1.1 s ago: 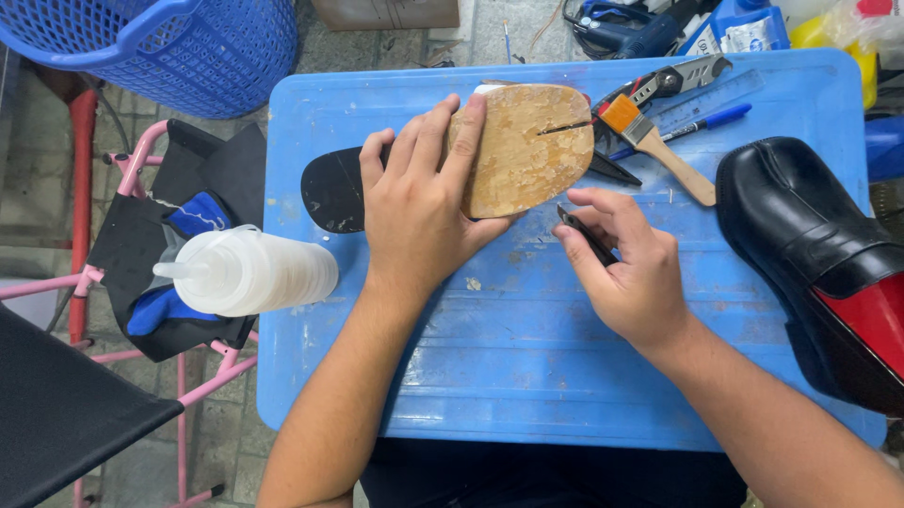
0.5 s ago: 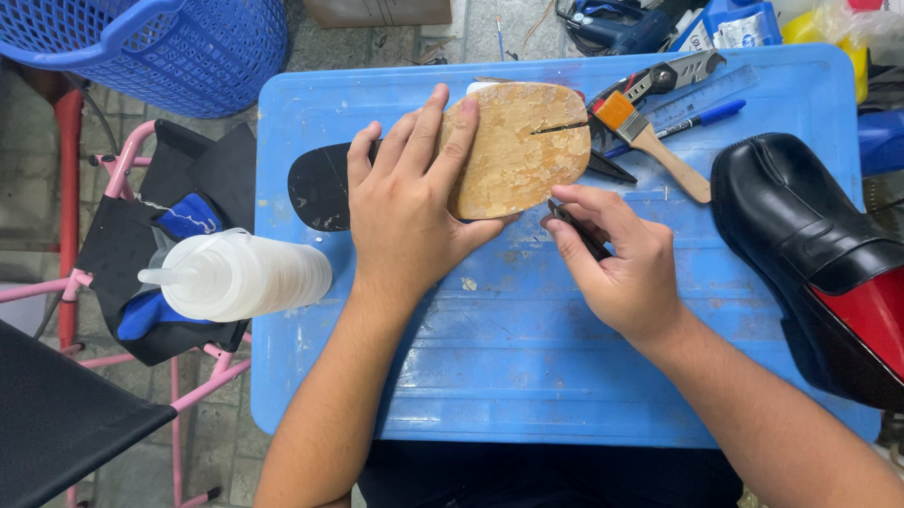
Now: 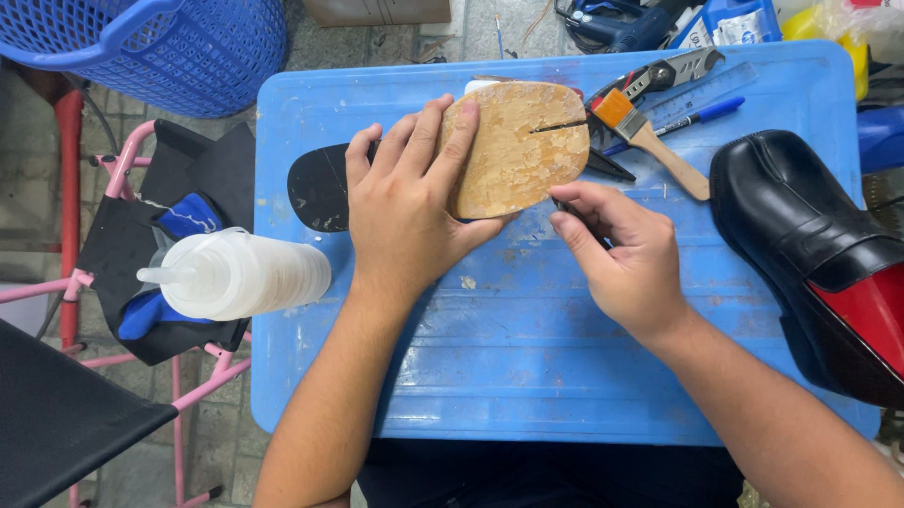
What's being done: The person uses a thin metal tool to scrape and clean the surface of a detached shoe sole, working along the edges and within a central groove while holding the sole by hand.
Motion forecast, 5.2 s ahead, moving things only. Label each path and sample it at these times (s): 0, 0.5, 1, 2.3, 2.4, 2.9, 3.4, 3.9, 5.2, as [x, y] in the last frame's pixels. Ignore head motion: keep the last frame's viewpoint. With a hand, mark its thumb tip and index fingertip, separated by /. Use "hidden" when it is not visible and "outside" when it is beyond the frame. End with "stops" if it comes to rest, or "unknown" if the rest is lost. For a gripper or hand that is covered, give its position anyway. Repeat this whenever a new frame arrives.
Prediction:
tan shoe sole with black heel: [486, 155] [484, 182] [471, 218] [468, 226] stops
thin red and black utility knife: [588, 227] [611, 246] [606, 238] [576, 238] stops
left hand: [511, 205]/[469, 101] [492, 248]/[487, 125] [454, 280]/[516, 195] [460, 288]/[511, 219] stops
right hand: [558, 220]/[556, 194] [570, 253]/[564, 224] [554, 285]/[521, 274] [517, 293]/[497, 289] [525, 282]/[496, 279] [526, 295]/[494, 285] [515, 288]/[487, 292] [526, 279]/[492, 278] [520, 285]/[496, 285]

